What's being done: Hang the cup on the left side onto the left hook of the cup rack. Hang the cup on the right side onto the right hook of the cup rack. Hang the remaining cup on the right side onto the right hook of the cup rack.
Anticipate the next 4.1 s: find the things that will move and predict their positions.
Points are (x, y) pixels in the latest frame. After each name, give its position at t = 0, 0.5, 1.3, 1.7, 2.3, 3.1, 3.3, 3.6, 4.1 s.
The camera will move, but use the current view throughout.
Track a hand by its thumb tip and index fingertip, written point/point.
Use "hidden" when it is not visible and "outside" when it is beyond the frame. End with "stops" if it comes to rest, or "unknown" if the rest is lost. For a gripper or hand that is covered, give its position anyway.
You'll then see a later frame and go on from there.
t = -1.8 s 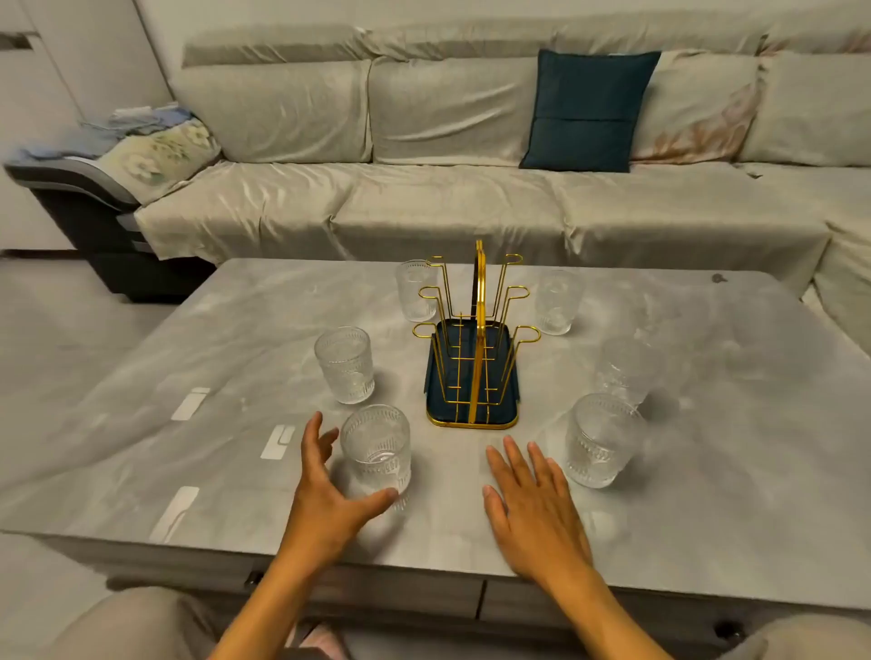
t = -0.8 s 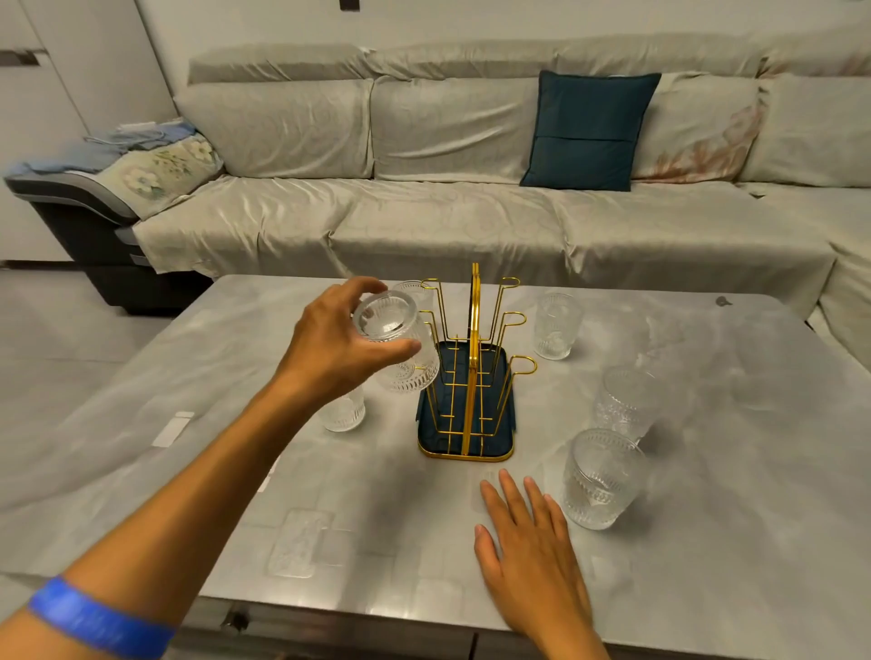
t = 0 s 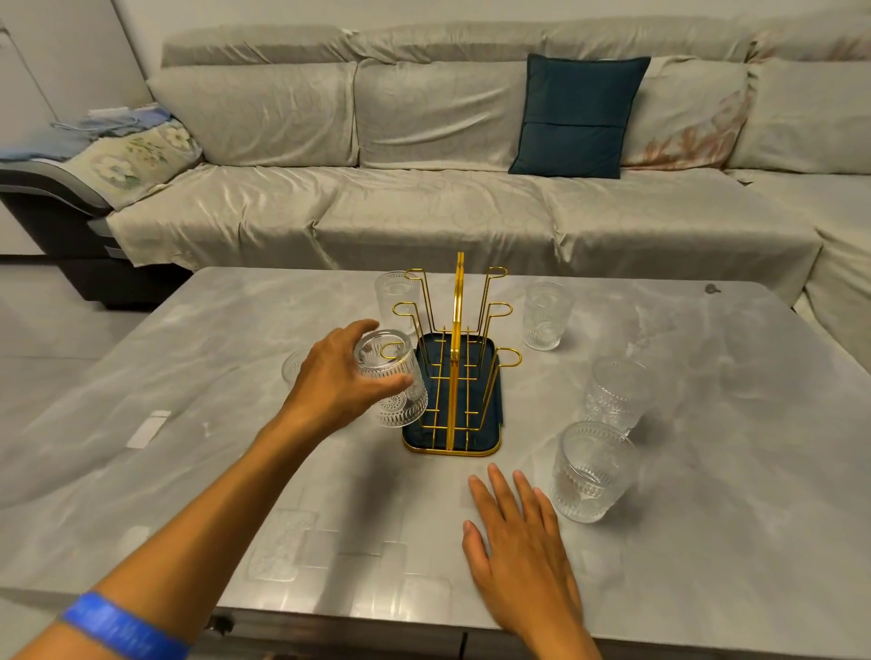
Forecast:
clear ribbed glass cup: (593, 471) (593, 471) (591, 464) (588, 349) (516, 375) (511, 386) stops
clear ribbed glass cup: (618, 395) (618, 395) (618, 395) (618, 395) (618, 395) (618, 395) (617, 395) (607, 347) (531, 268)
left hand: (411, 378)/(374, 316) (435, 474)/(406, 426) (439, 480)/(419, 430) (434, 495)/(410, 438) stops
right hand: (467, 520)/(477, 465) (567, 522)/(619, 495) (555, 486)/(612, 450) (575, 338)/(623, 297) (493, 371)/(514, 332) (577, 419)/(672, 380) (579, 420)/(644, 386) (593, 376)/(633, 338) (514, 259)/(543, 230)

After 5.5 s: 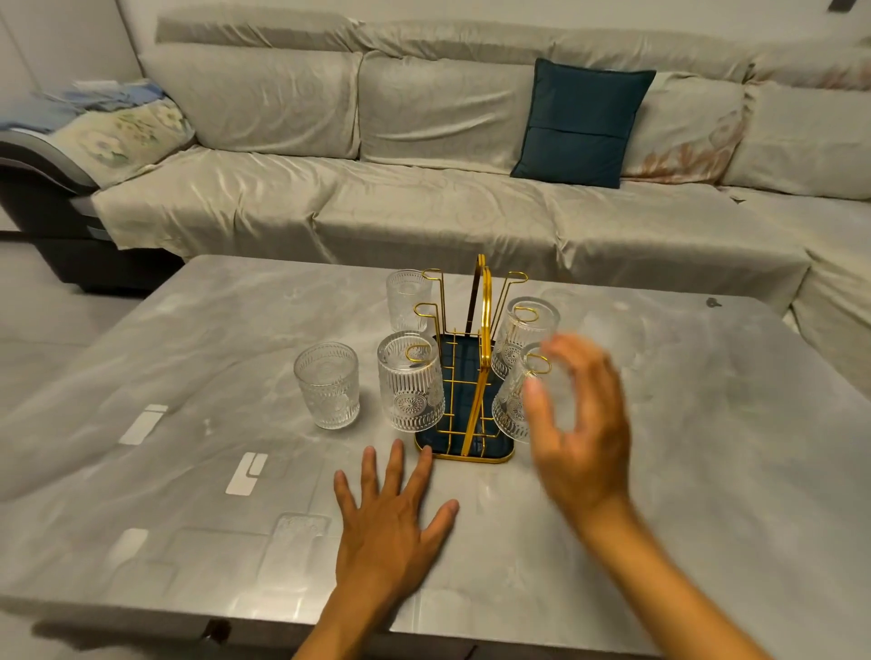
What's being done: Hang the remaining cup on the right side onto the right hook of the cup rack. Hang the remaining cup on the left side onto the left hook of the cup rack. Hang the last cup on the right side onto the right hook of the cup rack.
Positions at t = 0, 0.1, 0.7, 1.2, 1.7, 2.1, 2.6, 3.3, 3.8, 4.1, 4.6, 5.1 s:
clear ribbed glass cup: (328, 385) (328, 385) (328, 385) (331, 335) (399, 270) (423, 309) (422, 317) (415, 314) stops
clear ribbed glass cup: (558, 309) (558, 309) (558, 309) (558, 309) (558, 309) (558, 309) (558, 309) (558, 309) (563, 303) (570, 283) (551, 227) (517, 262)
left hand: (450, 492)/(424, 435) (443, 478)/(420, 429) (359, 423)/(310, 376) (350, 359)/(319, 335) (421, 264)/(392, 225) (445, 305)/(414, 263) (433, 287)/(404, 271) (381, 409)/(363, 378) stops
right hand: (518, 392)/(522, 361) (468, 471)/(464, 440) (446, 545)/(456, 475) (441, 543)/(450, 475) (438, 545)/(451, 516) (443, 535)/(454, 520) (443, 540)/(452, 528) (563, 368)/(589, 351) (536, 329)/(563, 317) (562, 302)/(592, 284) (543, 216)/(567, 187) (498, 259)/(518, 222)

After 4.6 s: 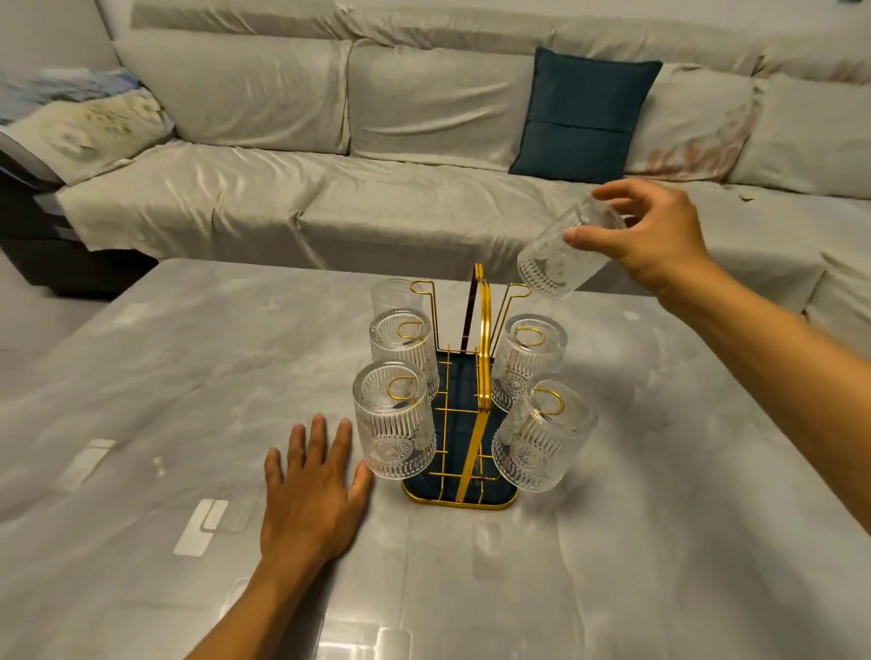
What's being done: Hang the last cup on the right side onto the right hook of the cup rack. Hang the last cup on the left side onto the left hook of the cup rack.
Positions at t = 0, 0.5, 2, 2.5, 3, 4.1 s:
clear ribbed glass cup: (569, 248) (525, 285) (522, 301) stops
clear ribbed glass cup: (396, 295) (396, 295) (396, 295) (365, 256) (392, 252) (422, 307)
left hand: (368, 457)/(343, 413) (368, 457)/(342, 412) (378, 350)/(370, 318) (389, 283)/(364, 254) (408, 274)/(398, 220) (432, 315)/(430, 273)
right hand: (559, 234)/(587, 199) (503, 282)/(526, 239) (571, 473)/(599, 430) stops

